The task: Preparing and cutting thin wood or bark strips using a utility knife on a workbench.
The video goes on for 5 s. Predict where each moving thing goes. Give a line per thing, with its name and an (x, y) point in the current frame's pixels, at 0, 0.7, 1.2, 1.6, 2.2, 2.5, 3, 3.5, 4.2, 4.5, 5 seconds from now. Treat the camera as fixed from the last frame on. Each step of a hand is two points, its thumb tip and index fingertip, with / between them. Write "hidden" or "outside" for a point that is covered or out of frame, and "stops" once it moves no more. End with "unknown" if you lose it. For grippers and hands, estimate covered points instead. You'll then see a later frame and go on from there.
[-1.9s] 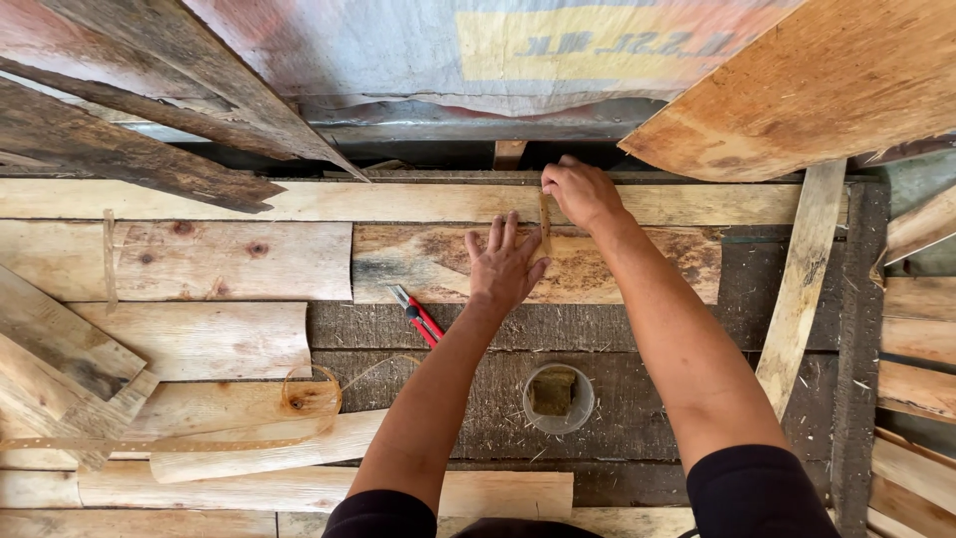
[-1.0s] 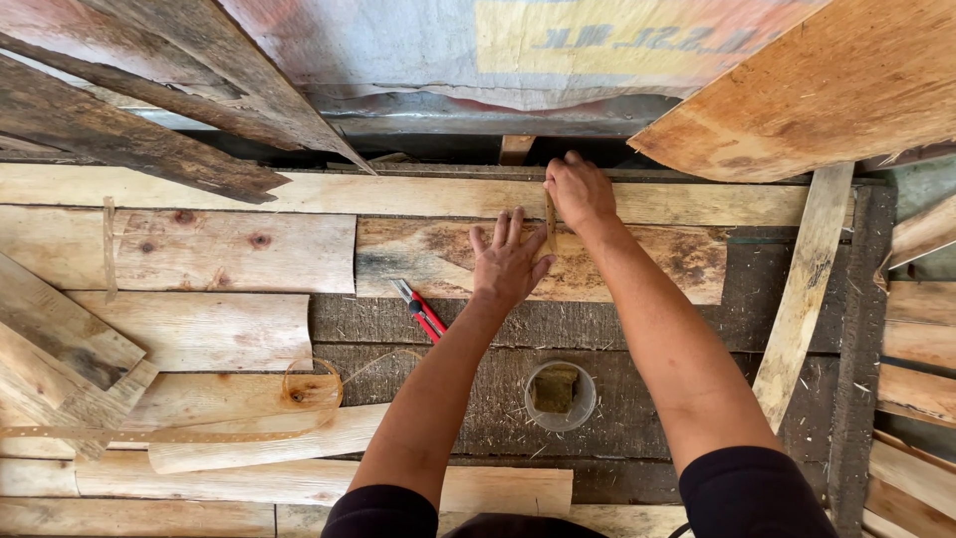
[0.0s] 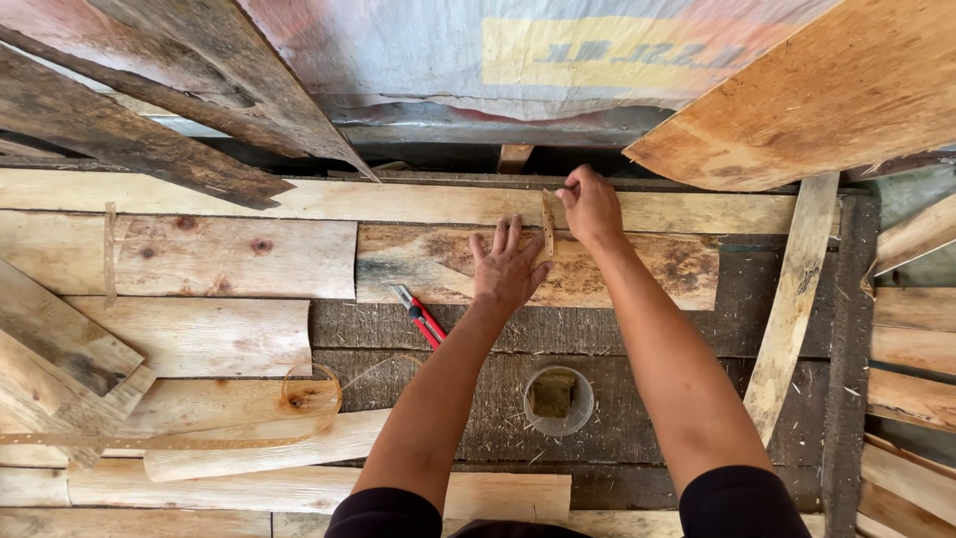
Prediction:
left hand: (551, 263)/(542, 232) (553, 263)/(545, 231) (552, 261)/(544, 230) (551, 262)/(544, 232) (541, 262)/(532, 225) (544, 316)/(538, 236) (537, 315)/(547, 243) (532, 302)/(544, 263) (532, 275)/(527, 239) (536, 271)/(531, 235) (533, 264)/(515, 219)
right hand: (558, 188)/(569, 184) (541, 189)/(569, 200) (538, 191)/(568, 199) (541, 189)/(567, 197) (552, 199)/(565, 200) (548, 203)/(564, 202) (548, 202)/(565, 199) (545, 203)/(563, 201) (547, 204)/(565, 201) (548, 200)/(565, 201) (546, 196)/(563, 201)

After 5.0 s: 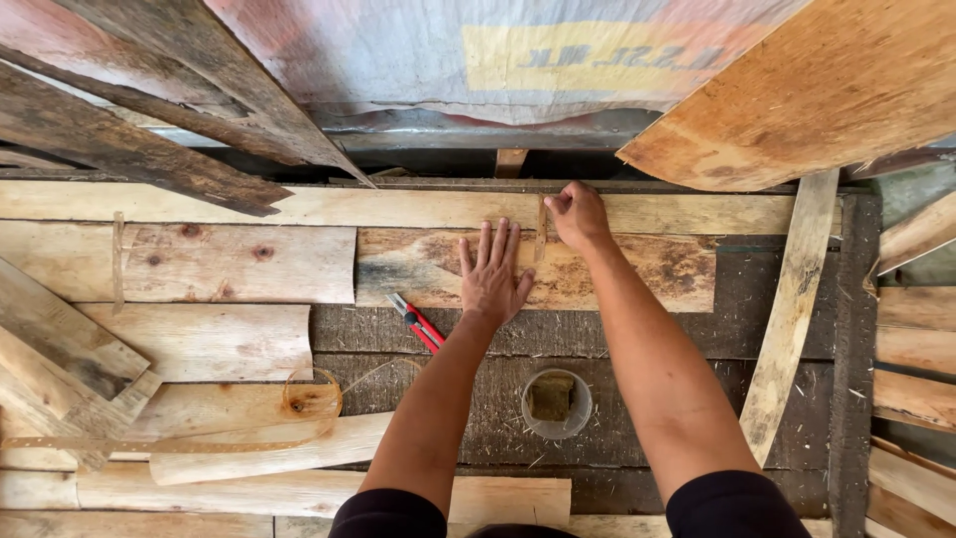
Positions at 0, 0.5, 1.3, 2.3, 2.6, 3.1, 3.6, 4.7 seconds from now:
left hand: (531, 268)/(513, 224) (533, 270)/(514, 227) (531, 268)/(513, 225) (532, 268)/(513, 224) (533, 268)/(514, 225) (530, 270)/(513, 227) (533, 267)/(514, 223) (544, 267)/(530, 256)
right hand: (544, 201)/(561, 205) (535, 204)/(559, 210) (534, 219)/(561, 204) (533, 237)/(561, 205) (536, 217)/(563, 209) (532, 211)/(561, 214) (539, 210)/(564, 209) (536, 237)/(566, 205)

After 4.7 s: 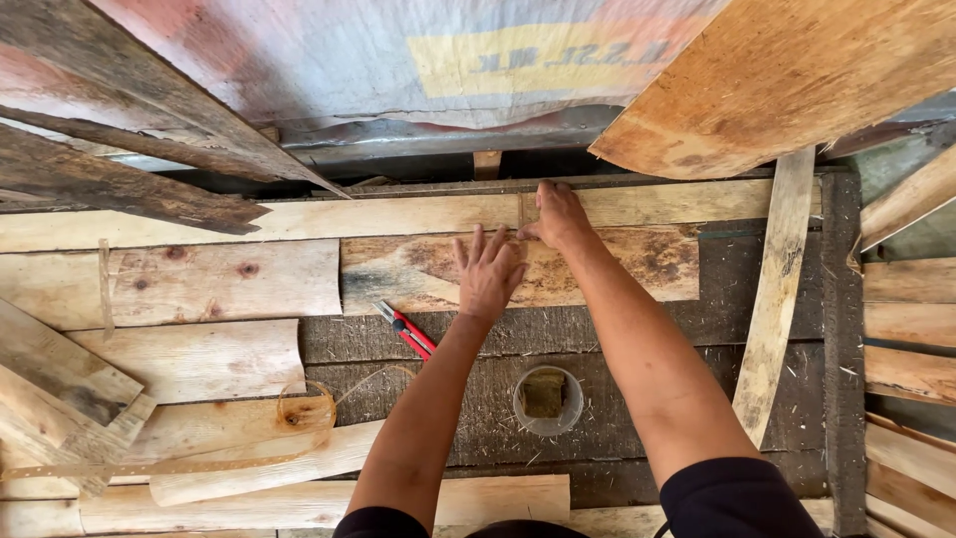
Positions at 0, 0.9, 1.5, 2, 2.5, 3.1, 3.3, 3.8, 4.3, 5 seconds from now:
small torn piece of brown paper tape: hidden hidden hidden hidden hidden hidden hidden hidden (555, 260) (541, 401)
left hand: (524, 266)/(510, 256) (523, 252)/(515, 249) (516, 250)/(508, 247) (523, 256)/(518, 254) (524, 260)/(521, 254) (539, 269)/(542, 270) (539, 271)/(538, 271) (527, 280)/(526, 275) (520, 321)/(517, 315) (529, 426)/(531, 418)
right hand: (514, 236)/(541, 203) (516, 238)/(542, 205) (517, 239)/(542, 205) (516, 239)/(542, 206) (514, 242)/(541, 207) (519, 233)/(543, 188) (515, 242)/(542, 194) (525, 250)/(539, 212) (551, 264)/(558, 255) (549, 380)/(549, 383)

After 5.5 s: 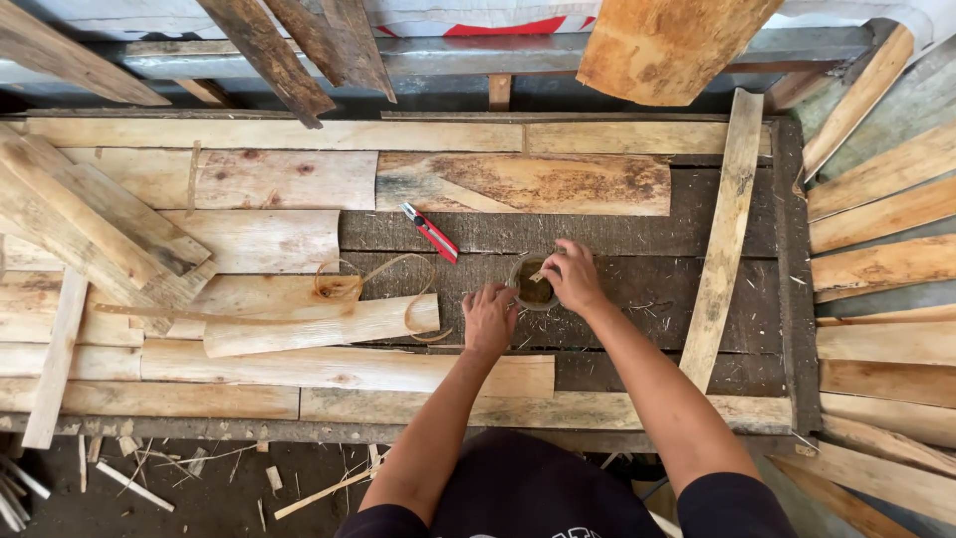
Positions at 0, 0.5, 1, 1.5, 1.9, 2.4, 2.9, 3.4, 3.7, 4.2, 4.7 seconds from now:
small torn piece of brown paper tape: (538, 275) (545, 273) (536, 264) (421, 202) (402, 184) (413, 175) (427, 164) (433, 154) (432, 153) (432, 149) (405, 142)
left hand: (515, 308)/(515, 290) (518, 322)/(515, 310) (457, 294)/(457, 289) (365, 199)/(361, 179) (384, 187)/(378, 160) (382, 185)/(378, 157) (384, 187)/(385, 163) (381, 188)/(378, 156) (379, 188)/(377, 160) (392, 178)/(393, 153) (391, 177)/(391, 154)
right hand: (544, 273)/(548, 267) (542, 279)/(552, 266) (535, 266)/(543, 261) (418, 210)/(430, 201) (397, 195)/(407, 180) (409, 189)/(419, 175) (421, 190)/(434, 168) (421, 189)/(440, 158) (420, 192)/(437, 158) (423, 191)/(438, 157) (404, 152)/(414, 137)

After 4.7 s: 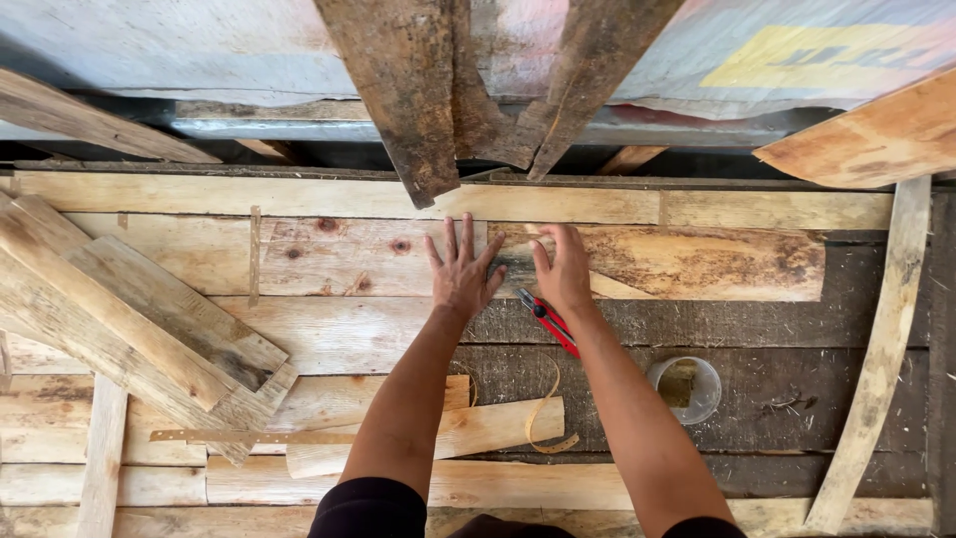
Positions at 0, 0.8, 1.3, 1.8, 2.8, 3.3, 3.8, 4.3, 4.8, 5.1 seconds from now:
small torn piece of brown paper tape: (533, 230) (492, 236) stops
right hand: (532, 243)/(545, 225) (487, 226)/(496, 222) (486, 220)/(496, 216) (485, 218)/(494, 216) (487, 215)/(502, 209) (481, 219)/(504, 212) (488, 227)/(506, 210) (484, 234)/(505, 201) (482, 234)/(502, 208) (493, 236)/(505, 209)

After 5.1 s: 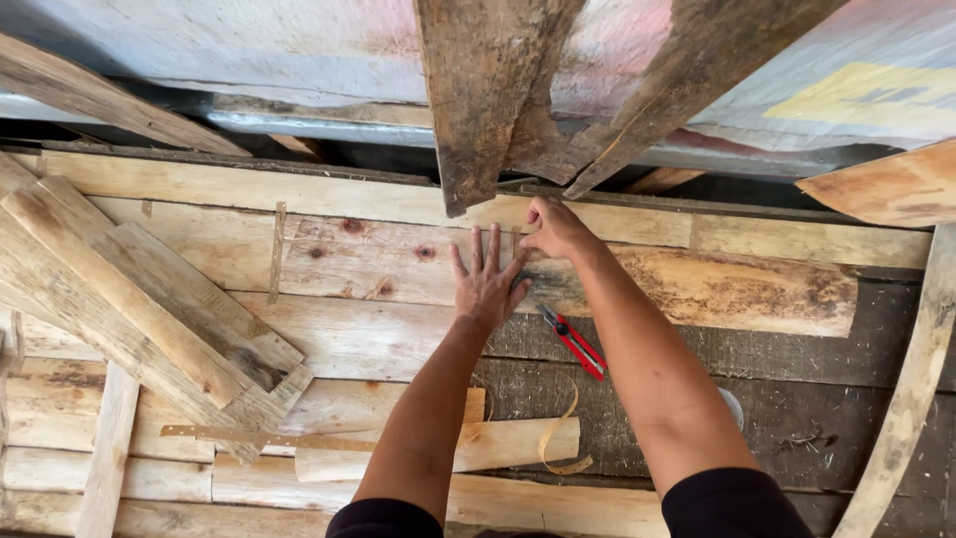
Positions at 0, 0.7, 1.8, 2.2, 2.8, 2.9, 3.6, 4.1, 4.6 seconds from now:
red utility knife: (574, 341) (574, 341) (574, 341) (574, 341) (574, 341) (574, 341) (567, 340) (583, 367) (608, 380)
left hand: (532, 279)/(527, 249) (532, 281)/(527, 247) (530, 281)/(527, 247) (520, 284)/(526, 254) (501, 280)/(524, 263) (502, 285)/(523, 266) (508, 345)/(526, 319) (523, 408)/(537, 389) (517, 449)/(526, 422)
right hand: (520, 249)/(534, 223) (507, 233)/(532, 219) (536, 227)/(530, 220) (567, 280)/(564, 265) (562, 301)/(564, 277) (563, 303)/(565, 279) (578, 345)/(579, 314) (595, 395)/(601, 362) (617, 403)/(621, 383)

